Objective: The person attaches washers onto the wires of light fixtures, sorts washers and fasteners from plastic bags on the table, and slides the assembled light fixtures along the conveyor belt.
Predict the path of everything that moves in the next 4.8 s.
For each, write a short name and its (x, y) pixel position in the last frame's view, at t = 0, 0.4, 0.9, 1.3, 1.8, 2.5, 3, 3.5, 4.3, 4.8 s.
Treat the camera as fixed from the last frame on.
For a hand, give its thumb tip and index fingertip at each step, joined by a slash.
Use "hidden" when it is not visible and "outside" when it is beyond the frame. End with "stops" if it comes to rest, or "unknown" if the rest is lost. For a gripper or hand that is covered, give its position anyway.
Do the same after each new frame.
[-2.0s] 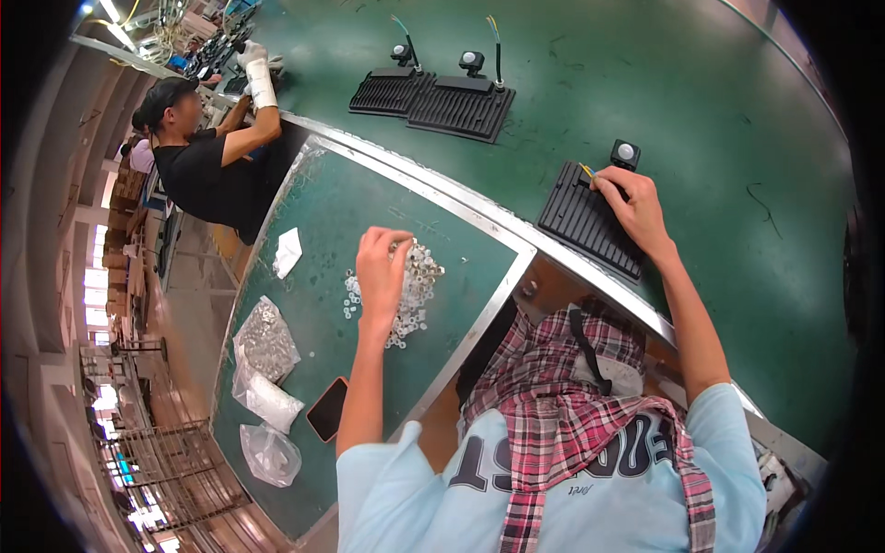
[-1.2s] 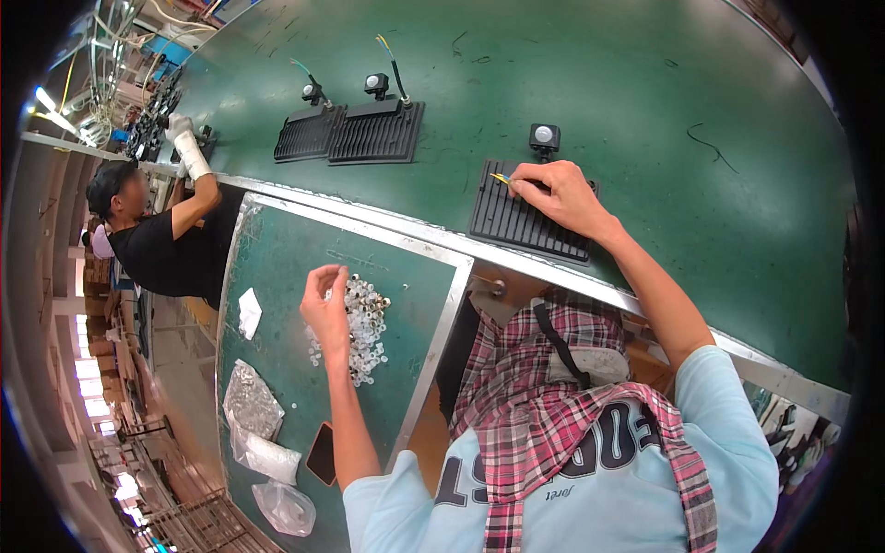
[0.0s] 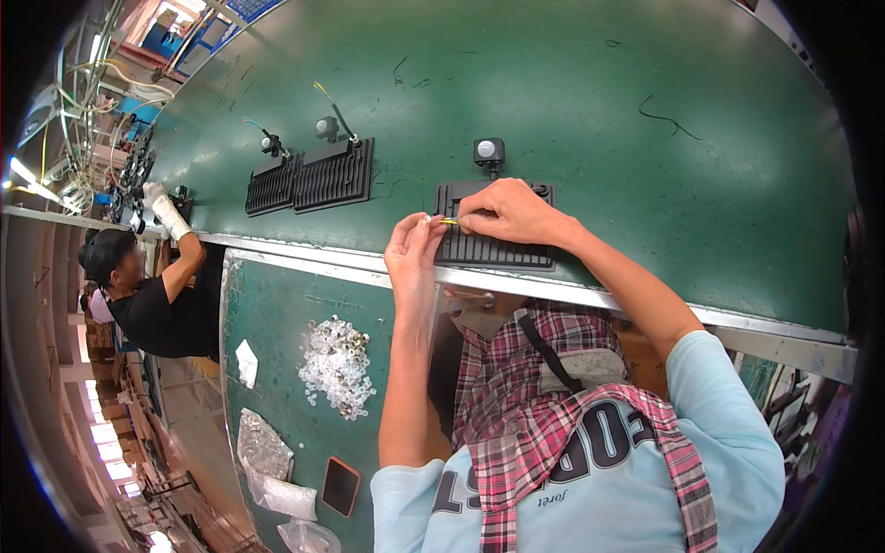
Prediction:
small white washer: (430, 218) (437, 216) (448, 210) hidden hidden hidden hidden hidden hidden hidden
small metal nut: hidden hidden hidden hidden hidden (414, 218) (439, 213) (447, 211) (505, 157) hidden
left hand: (423, 222)/(423, 210) (427, 218)/(431, 207) (439, 214)/(446, 204) (466, 203)/(467, 195) (315, 314)/(307, 311) (404, 220)/(407, 210) (434, 209)/(438, 202) (439, 207)/(441, 197) (497, 162)/(482, 137) (564, 263)/(537, 205)
right hand: (470, 222)/(468, 227) (464, 220)/(457, 220) (461, 215)/(461, 215) (474, 205)/(459, 187) (468, 199)/(469, 202) (463, 213)/(456, 214) (465, 216)/(458, 213) (463, 215)/(458, 215) (512, 160)/(486, 140) (548, 156)/(551, 149)

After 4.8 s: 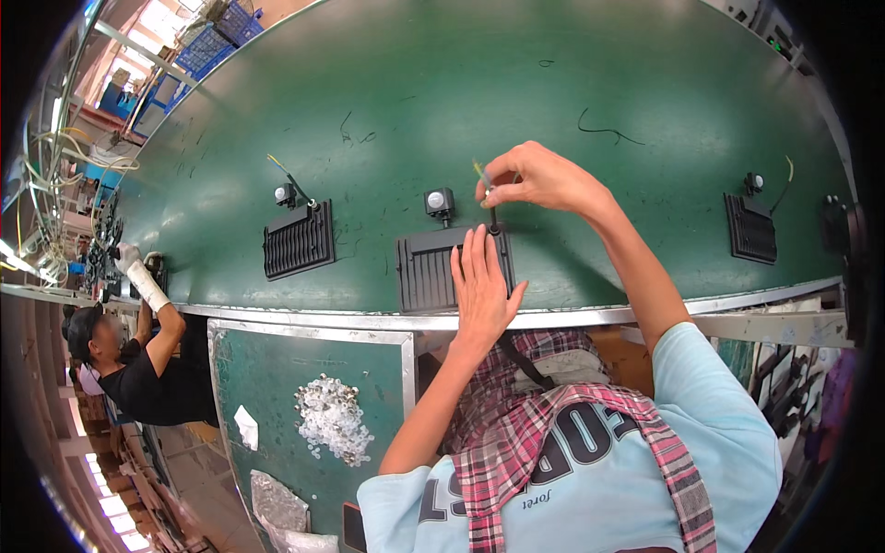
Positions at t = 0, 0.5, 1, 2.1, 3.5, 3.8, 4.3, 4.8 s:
black floodlight with sensor: (451, 271) (453, 269) (451, 272) (297, 228) stops
black floodlight with sensor: (751, 228) (751, 228) (751, 228) (657, 194) (459, 265) (458, 279) (455, 273) (470, 261)
left hand: (521, 285)/(487, 240) (521, 281)/(491, 238) (512, 275)/(483, 234) (418, 204)/(404, 174) (468, 176)/(471, 172) (438, 212)/(441, 209) (319, 381)/(315, 378) (343, 317)/(345, 311)
right hand: (488, 198)/(491, 189) (501, 205)/(490, 200) (495, 235)/(487, 227) (644, 177)/(656, 171) (478, 186)/(475, 202) (462, 211)/(459, 209) (460, 211)/(460, 214) (459, 225)/(459, 231)

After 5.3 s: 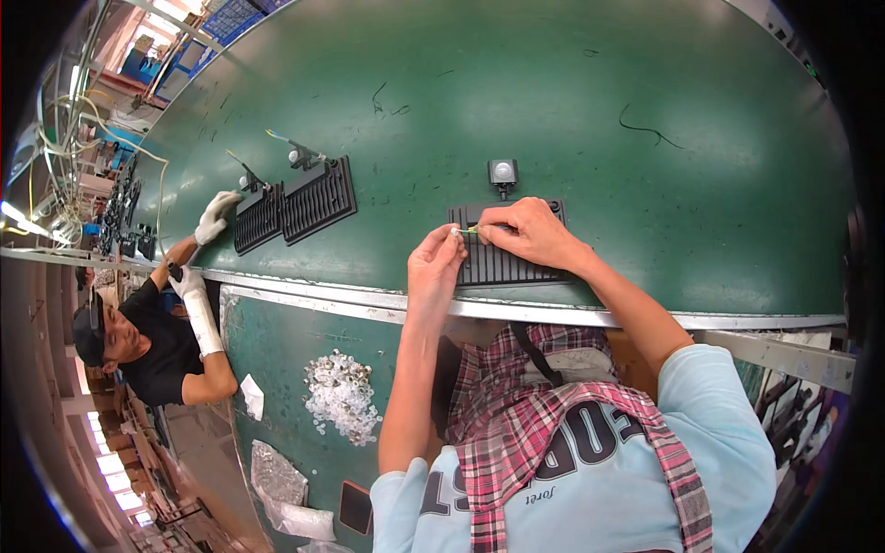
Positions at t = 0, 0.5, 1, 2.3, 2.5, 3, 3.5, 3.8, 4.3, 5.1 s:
small white washer: (455, 229) (466, 226) (482, 223) hidden hidden hidden hidden hidden hidden hidden
small metal nut: hidden hidden hidden hidden hidden (397, 277) (444, 231) (460, 229) (492, 193) hidden
left hand: (450, 235)/(454, 225) (463, 231)/(461, 219) (479, 229)/(479, 221) (364, 308)/(357, 307) (357, 313)/(348, 315) (391, 276)/(394, 275) (434, 232)/(440, 223) (453, 231)/(458, 220) (489, 197)/(490, 187) (562, 259)/(532, 208)
right hand: (484, 232)/(483, 232) (483, 231)/(482, 232) (488, 230)/(479, 212) (485, 219)/(481, 219) (485, 218)/(481, 218) (479, 224)/(475, 226) (475, 232)/(476, 231) (475, 232)/(476, 233) (499, 201)/(479, 189) (554, 182)/(553, 182)

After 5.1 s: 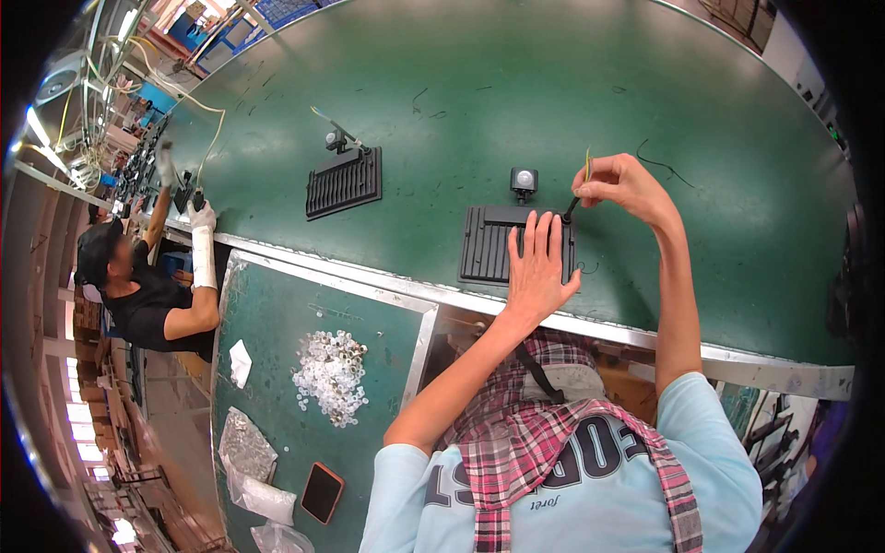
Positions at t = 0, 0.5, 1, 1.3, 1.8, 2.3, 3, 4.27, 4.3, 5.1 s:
black floodlight with sensor: (516, 247) (514, 240) (427, 206) (371, 202) (325, 213) stops
left hand: (575, 274)/(554, 219) (569, 273)/(554, 215) (476, 221)/(451, 173) (410, 207)/(384, 171) (320, 262)/(317, 254) (320, 319)/(318, 317) (265, 428)/(248, 421) (226, 471)/(221, 475) (230, 473)/(228, 478) (234, 481)/(227, 483)
right hand: (580, 193)/(579, 194) (568, 210)/(567, 210) (571, 195)/(562, 191) (572, 195)/(561, 194) (569, 195)/(560, 197) (567, 191)/(560, 194) (573, 182)/(566, 186) (359, 331)/(353, 335) (360, 332)/(354, 336) (300, 404)/(304, 404)

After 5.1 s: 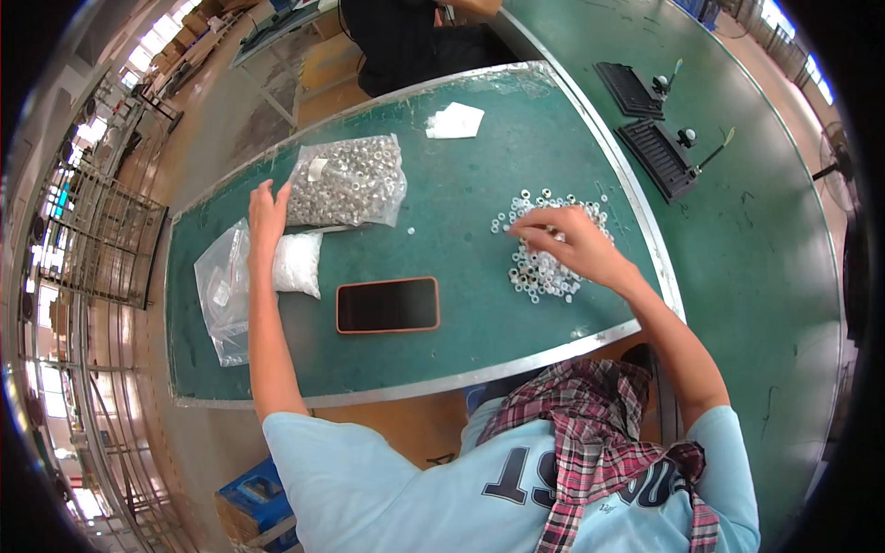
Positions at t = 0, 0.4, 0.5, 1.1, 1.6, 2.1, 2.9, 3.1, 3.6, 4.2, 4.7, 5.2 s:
clear bag of metal nuts: (347, 182) (356, 182) (350, 182) (373, 176) (399, 162) (408, 156) (408, 156) (408, 156) (410, 153) (403, 159) stops
left hand: (284, 186)/(268, 180) (302, 174)/(299, 197) (301, 172)/(301, 195) (338, 138)/(321, 141) (347, 191)/(341, 187) (367, 230)/(367, 224) (407, 226)/(405, 220) (420, 231)/(419, 228) (456, 183)/(455, 162) (417, 139)/(407, 122) (454, 154)/(449, 133) (449, 140)/(446, 137)
right hand: (525, 232)/(516, 233) (389, 197)/(399, 219) (384, 194)/(396, 215) (427, 150)/(431, 156) (466, 138)/(462, 140) (523, 130)/(515, 138) (575, 154)/(567, 172) (568, 171)/(561, 192) (478, 172)/(472, 178) (462, 153)/(462, 167) (476, 161)/(473, 177) (474, 159)/(473, 173)

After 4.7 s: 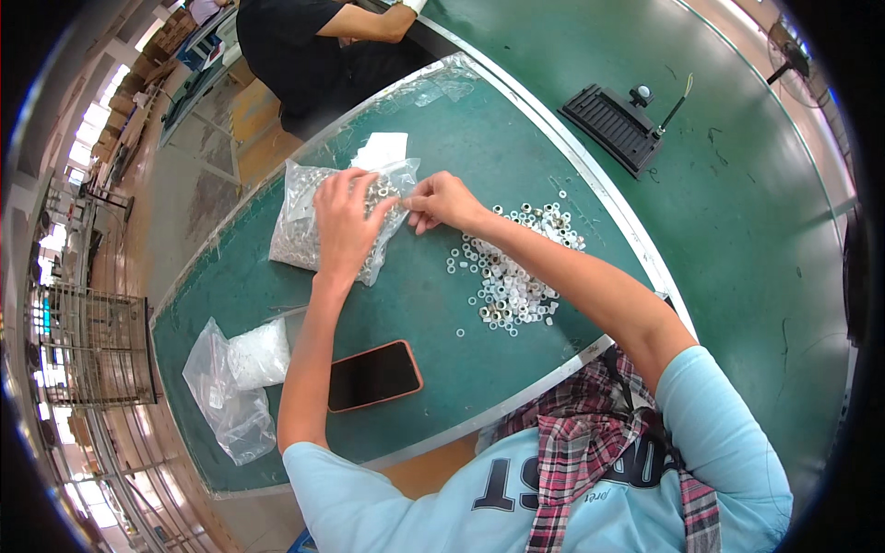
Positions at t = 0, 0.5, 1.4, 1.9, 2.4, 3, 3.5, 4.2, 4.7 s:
left hand: (381, 198)/(370, 177) (371, 186)/(367, 184) (356, 172)/(354, 175) (353, 167)/(350, 171) (347, 170)/(346, 163) (334, 181)/(328, 170) (341, 182)/(330, 169) (335, 181)/(326, 169) (401, 197)/(413, 184)
right hand: (407, 196)/(409, 212) (404, 195)/(408, 209) (391, 224)/(388, 216) (421, 226)/(408, 224) (393, 215)/(381, 199) (396, 230)/(388, 213) (380, 223)/(370, 206) (449, 241)/(444, 236) (502, 218)/(493, 212)

